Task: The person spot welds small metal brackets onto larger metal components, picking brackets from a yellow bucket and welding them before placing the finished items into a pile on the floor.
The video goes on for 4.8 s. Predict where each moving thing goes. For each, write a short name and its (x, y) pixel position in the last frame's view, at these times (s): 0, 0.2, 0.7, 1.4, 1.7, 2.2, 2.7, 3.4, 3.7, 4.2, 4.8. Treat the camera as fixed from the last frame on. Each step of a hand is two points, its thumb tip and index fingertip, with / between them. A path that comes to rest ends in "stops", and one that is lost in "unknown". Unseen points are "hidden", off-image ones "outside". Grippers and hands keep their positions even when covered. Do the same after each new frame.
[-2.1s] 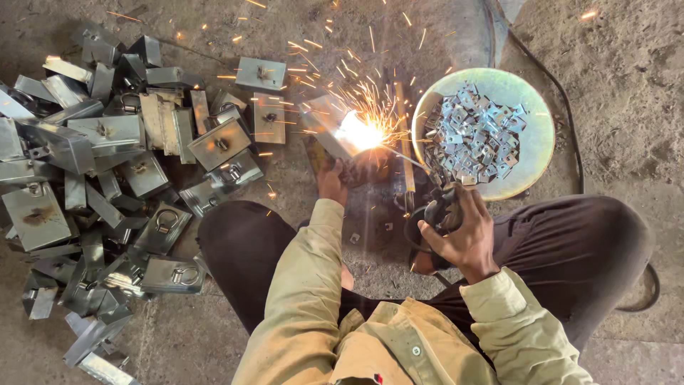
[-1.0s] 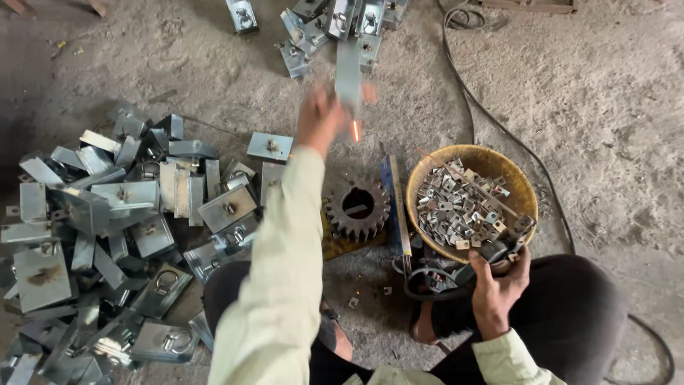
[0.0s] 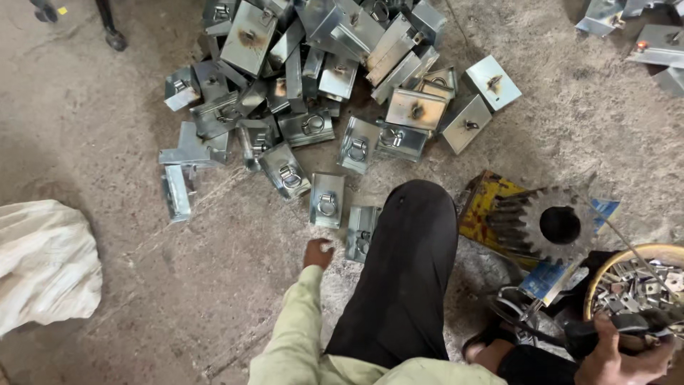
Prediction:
welding electrode holder: (625, 326) (600, 307) (615, 323) outside outside outside outside outside outside (675, 382) (674, 382)
rectangular steel lock box: (326, 200) (326, 200) (327, 188) (470, 106) (566, 213) (590, 233) (565, 221) stops
small metal bracket with hole: hidden hidden hidden hidden hidden hidden hidden (625, 283) (586, 256) (524, 213) (510, 219)
left hand: (336, 245)/(329, 235) (343, 236)/(340, 230) (330, 237)/(329, 226) (461, 150)/(488, 128) (533, 165)/(522, 142) (569, 216)/(586, 207) (569, 322)/(580, 314) (635, 289)/(627, 287) (563, 262)/(555, 252) (525, 215)/(520, 213) (510, 223)/(502, 223)
right hand: (603, 317)/(650, 323) (580, 303)/(625, 298) (599, 319)/(652, 321) outside outside outside outside outside outside (660, 372)/outside (630, 378)/outside

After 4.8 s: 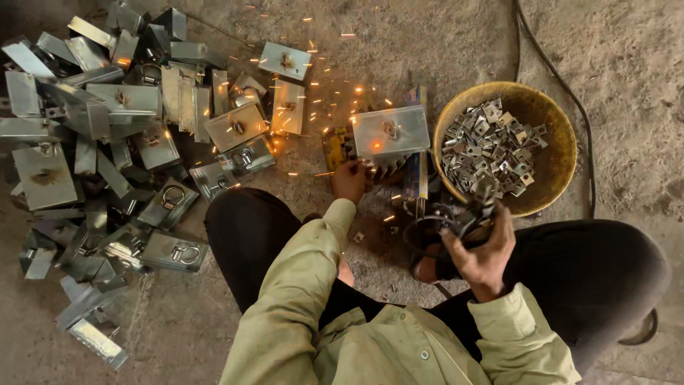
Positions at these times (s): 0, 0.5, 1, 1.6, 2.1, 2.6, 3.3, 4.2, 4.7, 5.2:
welding electrode holder: (472, 212) (454, 225) (452, 225) (449, 223) (463, 218) (444, 233) (468, 220) (428, 242) (493, 220) (475, 214)
right hand: (448, 231)/(481, 201) (430, 239)/(470, 205) (430, 239)/(468, 213) (427, 236)/(441, 223) (453, 220)/(467, 209) (427, 245)/(457, 208) (452, 227)/(470, 204) (422, 259)/(419, 225) (491, 216)/(504, 199) (459, 217)/(492, 195)

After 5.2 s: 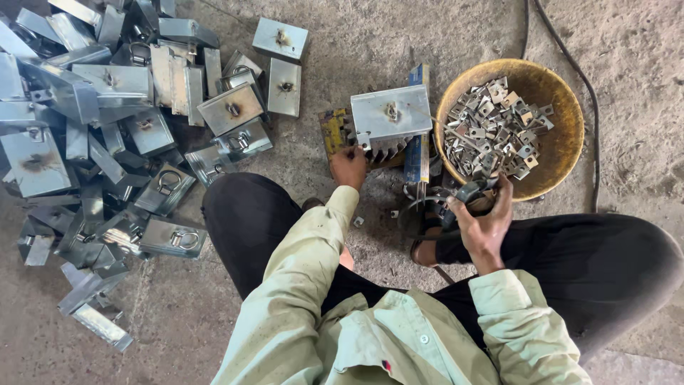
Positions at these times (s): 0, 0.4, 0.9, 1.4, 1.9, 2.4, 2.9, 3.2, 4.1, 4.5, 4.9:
welding electrode holder: (470, 195) (471, 194) (484, 194) (483, 192) (459, 214) (447, 211) (448, 209) (453, 207) (470, 201) (473, 198) (493, 188)
left hand: (360, 146)/(357, 148) (361, 146)/(357, 148) (362, 146)/(358, 149) (360, 144)/(360, 149) (361, 144)/(360, 149) (360, 146)/(357, 148) (360, 149)/(363, 156) (359, 147)/(358, 147) (355, 146)/(350, 147) (349, 142)/(348, 146) (337, 93)/(334, 102)
right hand: (454, 199)/(487, 175) (454, 204)/(479, 182) (476, 198)/(493, 179) (467, 199)/(488, 181) (439, 222)/(438, 221) (423, 225)/(425, 226) (428, 225)/(452, 187) (434, 220)/(456, 191) (443, 209)/(493, 180) (452, 209)/(502, 179) (471, 198)/(518, 174)

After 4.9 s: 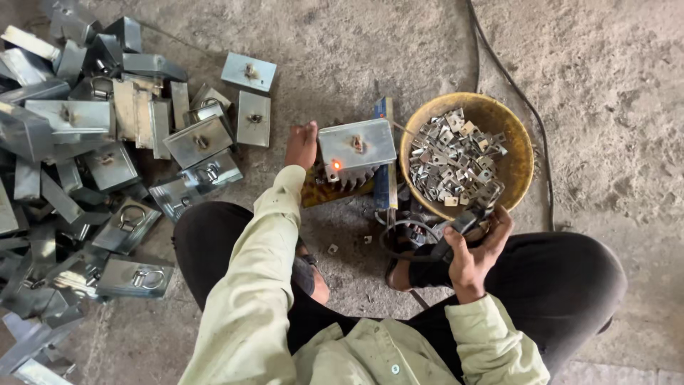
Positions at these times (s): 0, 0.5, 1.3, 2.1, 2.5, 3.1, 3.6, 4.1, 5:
welding electrode holder: (468, 219) (509, 226) (525, 228) (462, 215) (429, 240) (426, 240) (425, 233) (426, 233) (481, 228)
rectangular steel lock box: (357, 144) (357, 144) (341, 140) (357, 146) (333, 142) (338, 139) (335, 130) (337, 131) (349, 138)
small metal bracket with hole: (332, 174) (342, 175) (357, 176) (364, 164) (368, 158) (372, 156) hidden hidden hidden
left hand: (315, 124)/(312, 132) (387, 168)/(387, 120) (341, 92)/(327, 108) (342, 166)/(340, 154) (322, 167)/(319, 157) (327, 165)/(323, 156) (325, 160)/(323, 155) (327, 160)/(327, 154) (338, 162)/(338, 162)
right hand: (448, 229)/(490, 205) (494, 231)/(531, 211) (515, 234)/(544, 215) (445, 225)/(481, 204) (409, 249)/(445, 221) (408, 246)/(437, 217) (407, 240)/(436, 209) (407, 242)/(438, 209) (464, 232)/(514, 215)

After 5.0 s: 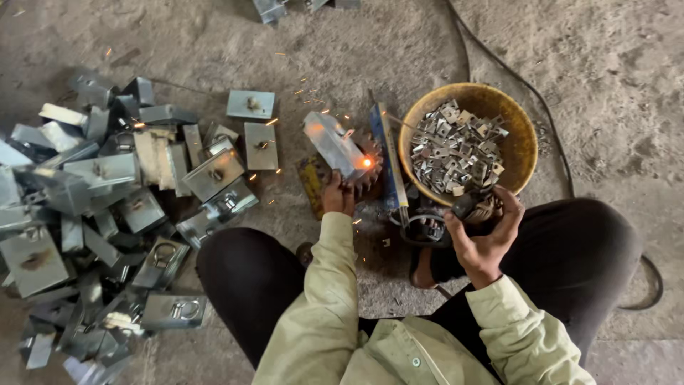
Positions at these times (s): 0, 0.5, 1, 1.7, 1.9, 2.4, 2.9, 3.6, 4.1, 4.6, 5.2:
welding electrode holder: (466, 207) (484, 209) (490, 205) (525, 201) (510, 197) (440, 207) (405, 230) (399, 240) (397, 240) (393, 234) (399, 231)
rectangular steel lock box: (337, 147) (343, 136) (350, 152) stops
small metal bracket with hole: hidden hidden hidden hidden (398, 165) (322, 183) (322, 186) (328, 183) stops
left hand: (334, 172)/(334, 172) (348, 158)/(344, 154) (370, 174)/(372, 185) (410, 183)/(407, 176) (401, 167)/(394, 158) (321, 183)/(320, 180) (323, 183)/(326, 186) stops
right hand: (449, 214)/(496, 189) (468, 215)/(518, 194) (474, 215)/(521, 196) (505, 205)/(557, 193) (492, 201)/(544, 191) (426, 213)/(471, 191) (390, 241)/(425, 210) (386, 258)/(414, 224) (386, 256)/(411, 221) (380, 252)/(404, 217) (387, 248)/(415, 216)

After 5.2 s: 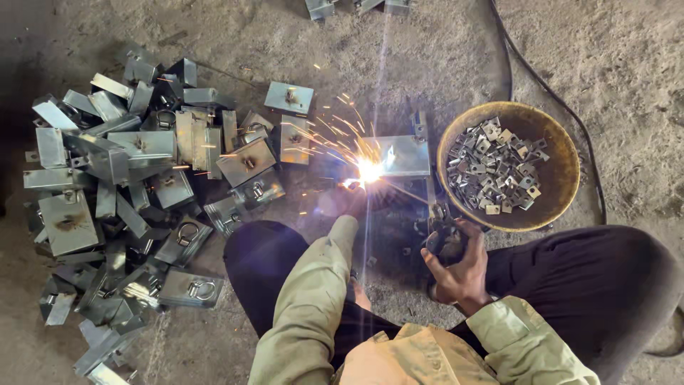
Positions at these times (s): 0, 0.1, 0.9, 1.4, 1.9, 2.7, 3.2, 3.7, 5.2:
welding electrode holder: (441, 237) (453, 232) (506, 228) (512, 229) (489, 227) (451, 230) (450, 226) (450, 224) (511, 211)
rectangular steel lock box: (393, 156) (393, 156) (391, 164) (392, 191) (366, 155) (363, 152) (364, 150) (363, 149) (368, 150)
small metal bracket with hole: (419, 130) (419, 130) (416, 137) (362, 165) hidden hidden hidden hidden hidden
small metal bracket with hole: (365, 183) (365, 183) (366, 192) (420, 216) (411, 197) (397, 167) hidden hidden hidden
left hand: (362, 185)/(358, 184) (361, 183)/(356, 182) (355, 136)/(349, 141) (367, 201)/(375, 199) (354, 180)/(351, 174) (352, 178)/(350, 171) (355, 176)/(349, 167) (354, 177)/(351, 169) (371, 160)/(365, 152)
right hand: (426, 252)/(460, 224) (436, 247)/(475, 218) (488, 232)/(540, 218) (499, 230)/(547, 219) (468, 232)/(518, 211) (437, 240)/(462, 209) (435, 238)/(461, 207) (435, 234)/(462, 203) (496, 215)/(541, 206)

